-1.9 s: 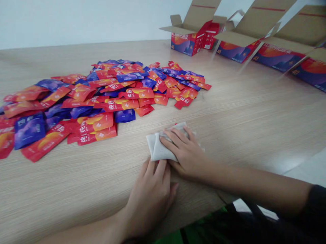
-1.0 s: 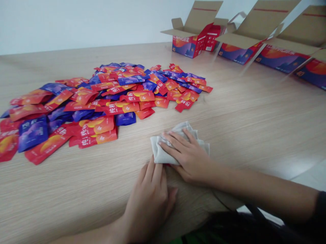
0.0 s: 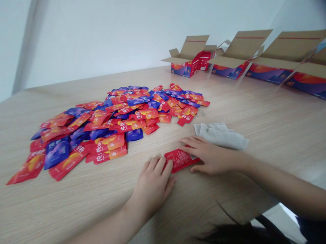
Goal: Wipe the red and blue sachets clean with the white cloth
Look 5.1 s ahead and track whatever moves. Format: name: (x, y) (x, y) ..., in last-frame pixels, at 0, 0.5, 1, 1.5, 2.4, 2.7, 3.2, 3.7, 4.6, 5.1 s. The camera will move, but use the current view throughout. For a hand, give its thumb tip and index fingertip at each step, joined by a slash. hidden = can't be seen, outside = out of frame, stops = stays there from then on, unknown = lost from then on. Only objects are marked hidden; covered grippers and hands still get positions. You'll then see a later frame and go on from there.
white cloth: (222, 136) (222, 136) (222, 136) (222, 136) (216, 127) (171, 153) (183, 158) (185, 155) (171, 151) (194, 122)
red sachet: (181, 159) (180, 102) (179, 105) stops
red sachet: (131, 125) (131, 125) (126, 126) (146, 128) (182, 151) (179, 165) (180, 164) (180, 163) (186, 155) (188, 151)
left hand: (173, 178)/(172, 164) (173, 194)/(175, 199) (176, 192)/(177, 193) (166, 195)/(177, 184) (173, 184)/(177, 164) (174, 185)/(177, 167) (174, 184)/(176, 166) (174, 185)/(178, 164) stops
right hand: (190, 165)/(180, 146) (179, 106)/(179, 103) (139, 126)/(138, 125) (157, 134)/(145, 129) (219, 127)/(210, 118) (175, 162)/(172, 138) (182, 160)/(178, 144) (183, 141)/(178, 148) (176, 162)/(167, 144) (197, 133)/(184, 116)

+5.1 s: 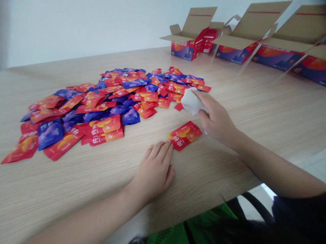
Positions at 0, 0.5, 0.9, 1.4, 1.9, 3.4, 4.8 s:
white cloth: (193, 102) (175, 119) (177, 120) (171, 134) (185, 116) (183, 117) (178, 125)
red sachet: (185, 135) (175, 139) (175, 140) (187, 125) (176, 137) (175, 138) (171, 144)
left hand: (172, 166)/(174, 146) (174, 170)/(173, 149) (176, 174)/(173, 151) (174, 172)/(171, 150) (173, 171)/(171, 149) (166, 147)/(160, 144) (174, 166)/(170, 150)
right hand: (195, 116)/(182, 98) (177, 132)/(169, 123) (178, 136)/(171, 126) (177, 143)/(166, 133) (183, 135)/(174, 125) (187, 125)/(182, 118) (179, 141)/(167, 130)

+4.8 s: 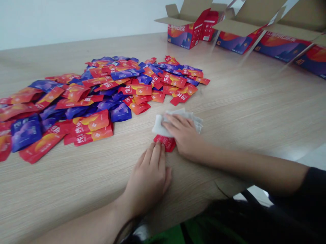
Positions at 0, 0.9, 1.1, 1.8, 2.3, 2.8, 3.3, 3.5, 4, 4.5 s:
white cloth: (173, 123) (178, 120) (174, 135) (181, 117) (199, 105) (232, 93) (238, 95) stops
red sachet: (166, 142) (166, 140) (175, 121) (167, 139) (170, 135) (172, 132) (167, 138) (165, 136) (161, 150) (169, 84)
left hand: (168, 167)/(165, 149) (165, 167)/(164, 151) (165, 166)/(163, 155) (162, 166)/(163, 151) (158, 160)/(162, 149) (155, 146)/(161, 136) (151, 137)/(154, 142) (152, 132)/(151, 141) (155, 133)/(151, 149) (146, 134)/(153, 148)
right hand: (174, 140)/(162, 128) (177, 144)/(162, 129) (177, 146)/(160, 131) (186, 132)/(169, 123) (205, 107)/(193, 104) (223, 99)/(219, 94) (177, 149)/(174, 144) (170, 136)/(172, 144) (168, 158)/(171, 163) (170, 81)/(178, 87)

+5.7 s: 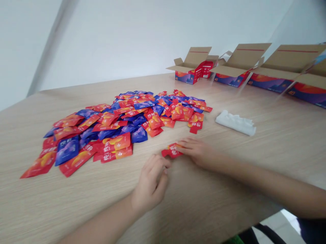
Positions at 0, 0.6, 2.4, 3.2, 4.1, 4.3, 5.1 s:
white cloth: (236, 123) (236, 123) (231, 133) (237, 134) (225, 129) (225, 126) (194, 149)
red sachet: (174, 150) (189, 151) (189, 151) (189, 151) (190, 151) (192, 153) (184, 161)
left hand: (165, 170)/(170, 171) (172, 175)/(180, 162) (171, 174)/(179, 160) (171, 175)/(179, 161) (174, 177)/(179, 162) (176, 182)/(180, 163) (187, 197)/(182, 171)
right hand: (188, 149)/(174, 144) (205, 128)/(199, 124) (220, 128)/(217, 124) (223, 128)/(221, 124) (216, 132)/(218, 124) (224, 131)/(219, 123) (186, 163)/(180, 149)

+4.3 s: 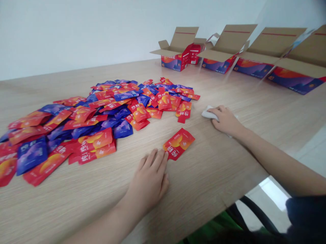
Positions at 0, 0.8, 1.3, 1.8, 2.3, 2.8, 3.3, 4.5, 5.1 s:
white cloth: (211, 114) (180, 137) (173, 144) (173, 148) (181, 131) (174, 137) (178, 133) (173, 137) (174, 137)
red sachet: (179, 144) (171, 152) (169, 162) (177, 133) (172, 149) (169, 152) (168, 149) (166, 153) (166, 154)
left hand: (164, 174)/(168, 155) (175, 186)/(170, 162) (175, 187)/(167, 163) (171, 185)/(167, 164) (172, 184)/(166, 163) (172, 185)/(166, 164) (171, 185)/(163, 162) stops
right hand: (211, 119)/(206, 111) (174, 154)/(167, 140) (173, 154)/(164, 143) (175, 156)/(162, 147) (186, 135)/(175, 124) (172, 156)/(161, 142) (175, 152)/(166, 137) (172, 153)/(161, 139) (172, 155)/(161, 140)

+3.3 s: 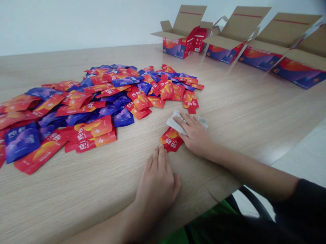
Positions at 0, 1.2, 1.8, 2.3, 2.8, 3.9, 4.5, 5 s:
white cloth: (182, 123) (178, 127) (178, 127) (177, 130) (172, 134) (179, 123) (179, 119) (180, 117)
red sachet: (172, 139) (169, 143) (169, 144) (169, 147) hidden (165, 139) (173, 143) (173, 143)
left hand: (175, 174)/(167, 152) (176, 173)/(167, 153) (174, 172)/(167, 153) (173, 171)/(166, 153) (170, 171)/(164, 153) (160, 148)/(152, 140) (168, 166)/(164, 151) (170, 166)/(164, 149)
right hand: (179, 143)/(169, 127) (176, 143)/(165, 129) (176, 145)/(164, 130) (177, 142)/(164, 128) (177, 141)/(160, 132) (181, 127)/(171, 115) (184, 127)/(170, 117) (176, 130)/(172, 113)

